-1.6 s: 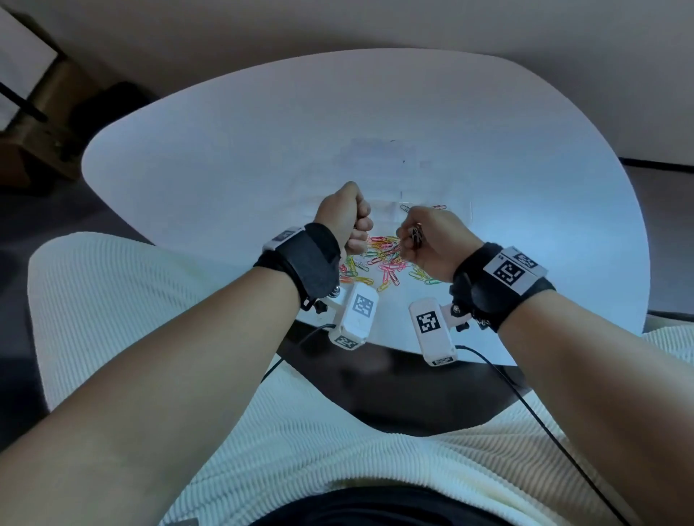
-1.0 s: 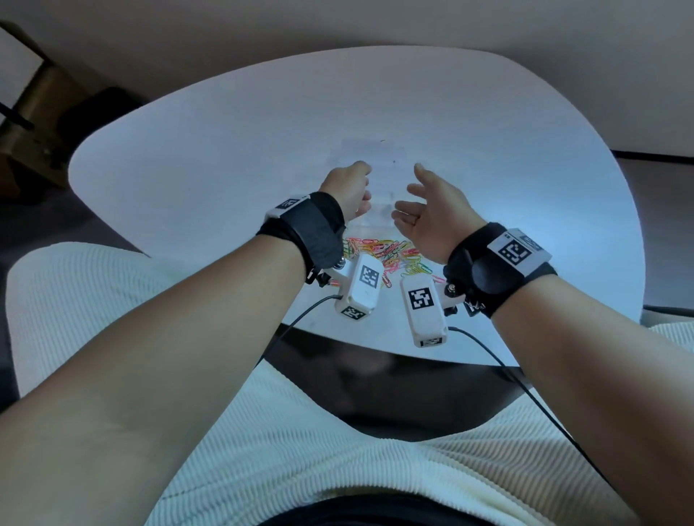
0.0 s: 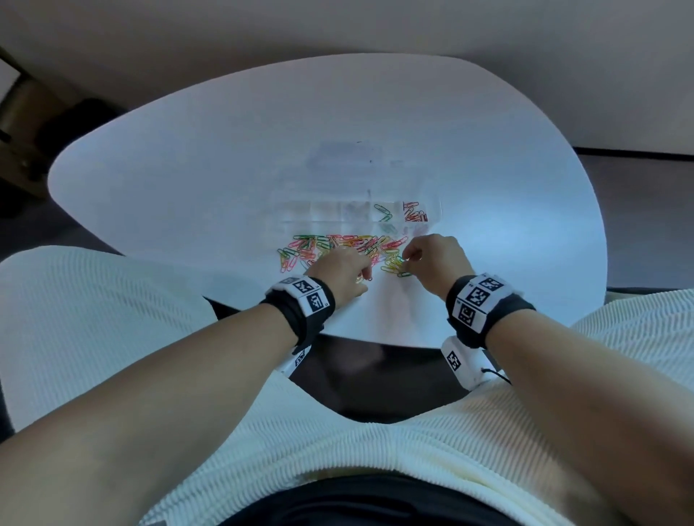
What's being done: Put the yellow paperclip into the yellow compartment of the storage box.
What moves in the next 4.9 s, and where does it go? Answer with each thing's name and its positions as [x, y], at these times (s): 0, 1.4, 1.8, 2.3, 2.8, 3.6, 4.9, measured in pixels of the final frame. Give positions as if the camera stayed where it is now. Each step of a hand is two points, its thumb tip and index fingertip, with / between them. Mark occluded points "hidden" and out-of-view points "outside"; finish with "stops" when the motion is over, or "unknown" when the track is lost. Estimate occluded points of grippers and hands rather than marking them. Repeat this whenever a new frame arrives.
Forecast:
yellow paperclip: hidden [335, 281] [336, 265] [337, 244] [339, 220] [316, 196] hidden
left hand: [367, 283]/[367, 276] [335, 255]/[335, 264] [344, 282]/[348, 272] [338, 274]/[337, 274] [334, 213]/[330, 217] [310, 186]/[321, 190] [320, 264]/[328, 252]
right hand: [405, 263]/[403, 257] [361, 249]/[357, 254] [407, 252]/[401, 258] [390, 258]/[400, 271] [373, 245]/[365, 252] [326, 177]/[328, 197] [393, 269]/[393, 269]

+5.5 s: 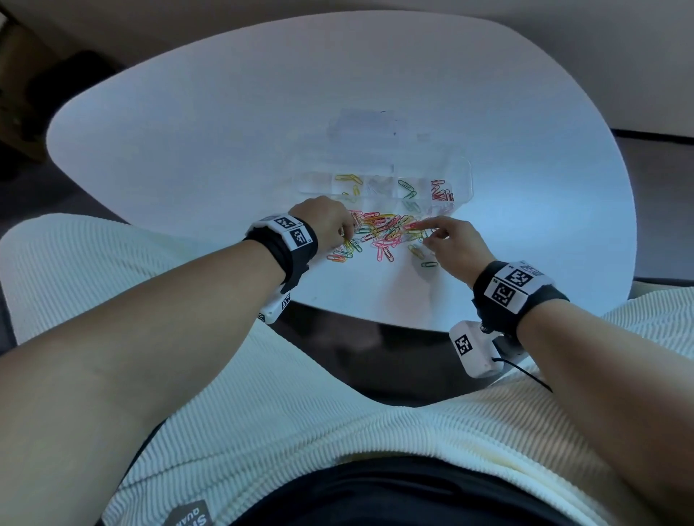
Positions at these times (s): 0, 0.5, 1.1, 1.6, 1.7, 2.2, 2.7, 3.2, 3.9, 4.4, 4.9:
bunch of yellow paperclips: hidden hidden hidden [439, 230] [434, 236] hidden hidden hidden hidden [375, 165] [366, 171]
left hand: [338, 236]/[353, 239] [349, 229]/[353, 229] [356, 232]/[356, 231] [342, 215]/[356, 218] [332, 217]/[349, 228] [352, 247]/[345, 237] [353, 248]/[361, 244] [358, 242]/[354, 243] [375, 144]/[362, 152] [341, 154]/[341, 167] [340, 164]/[362, 163]
right hand: [432, 238]/[413, 231] [417, 243]/[437, 255] [426, 235]/[423, 239] [431, 227]/[430, 232] [428, 224]/[423, 230] [395, 235]/[392, 230] [401, 232]/[397, 233] [415, 222]/[414, 231] [388, 166]/[387, 183] [366, 129]/[358, 153] [395, 121]/[378, 150]

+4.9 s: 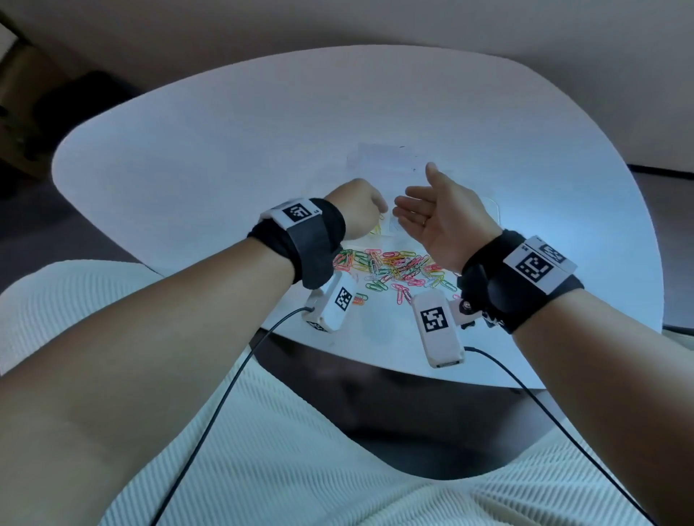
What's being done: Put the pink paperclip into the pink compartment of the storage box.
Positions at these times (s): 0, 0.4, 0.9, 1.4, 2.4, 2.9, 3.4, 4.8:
bunch of yellow paperclips: [389, 213] [380, 215] [369, 219] stops
left hand: [363, 207]/[386, 205] [400, 231]/[416, 231] [395, 277]/[399, 276] [392, 297]/[413, 300] [397, 294]/[398, 297] [397, 300]/[406, 291] [392, 301]/[397, 300] [310, 183]/[318, 174]
right hand: [426, 168]/[403, 194] [469, 235]/[463, 237] [441, 294]/[441, 289] [462, 295]/[469, 294] [444, 261]/[450, 279] [412, 284]/[416, 283] [441, 274]/[455, 281] [325, 206]/[335, 205]

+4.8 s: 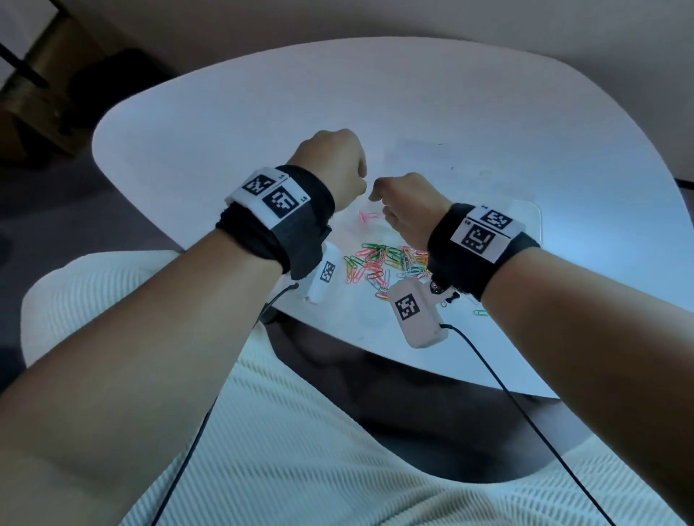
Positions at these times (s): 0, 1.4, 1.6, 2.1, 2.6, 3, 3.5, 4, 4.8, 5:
left hand: [356, 174]/[363, 166] [358, 270]/[359, 264] [359, 258]/[362, 254] [375, 268]/[363, 254] [349, 247]/[370, 253] [371, 277]/[361, 267] [364, 279]/[366, 267] [353, 274]/[355, 263] [352, 262]/[356, 257] [353, 262]/[359, 256]
right hand: [369, 198]/[380, 199] [383, 279]/[373, 275] [381, 277]/[377, 271] [388, 272]/[388, 275] [387, 269]/[391, 274] [402, 266]/[402, 271] [428, 284]/[431, 282] [449, 281]/[456, 291] [412, 288]/[405, 288] [406, 293]/[404, 291]

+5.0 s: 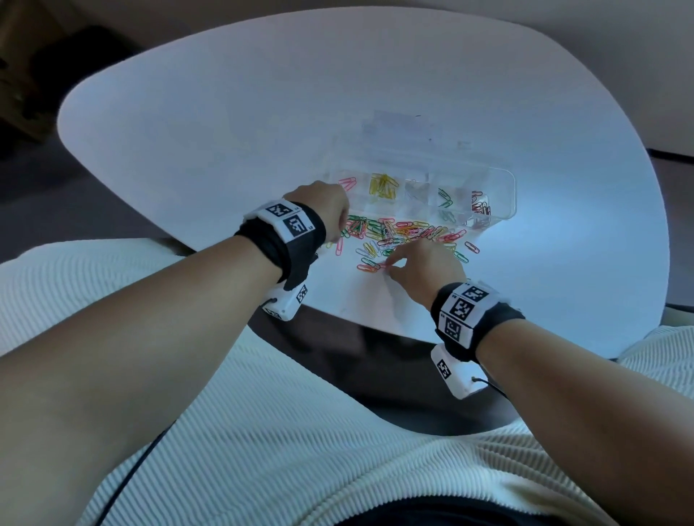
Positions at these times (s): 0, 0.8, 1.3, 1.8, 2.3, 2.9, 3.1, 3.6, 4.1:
left hand: [333, 236]/[339, 230] [350, 246]/[355, 242] [353, 253]/[349, 247] [357, 243]/[358, 243] [362, 259]/[367, 246] [360, 231]/[361, 230] [356, 247]/[362, 263] [368, 264]/[365, 260] [363, 259]/[361, 260]
right hand: [387, 264]/[385, 263] [425, 260]/[444, 263] [431, 256]/[444, 262] [438, 258]/[453, 265] [458, 259]/[475, 269] [450, 230]/[465, 262] [445, 236]/[463, 261] [441, 267]/[471, 267] [443, 289]/[447, 291]

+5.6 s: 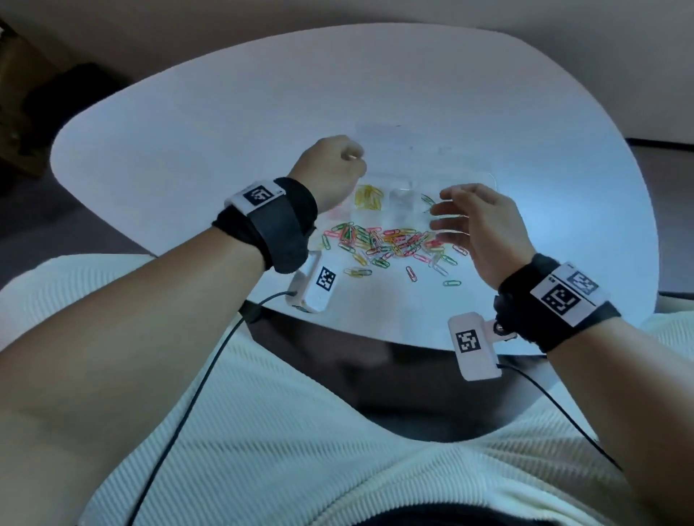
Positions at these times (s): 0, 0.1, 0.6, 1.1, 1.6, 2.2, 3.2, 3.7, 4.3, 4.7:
left hand: [359, 162]/[367, 164] [375, 179]/[386, 176] [427, 272]/[425, 266] [442, 255]/[443, 259] [457, 266]/[457, 259] [333, 244]/[354, 246] [342, 242]/[343, 251] [345, 241]/[344, 247] [364, 245]/[347, 243] [376, 242]/[373, 250]
right hand: [453, 193]/[440, 197] [446, 219]/[440, 223] [457, 289]/[454, 280] [458, 295]/[464, 298] [468, 288]/[474, 292] [424, 252]/[463, 245] [393, 255]/[394, 259] [400, 252]/[403, 261] [416, 229]/[415, 225] [455, 191]/[452, 189]

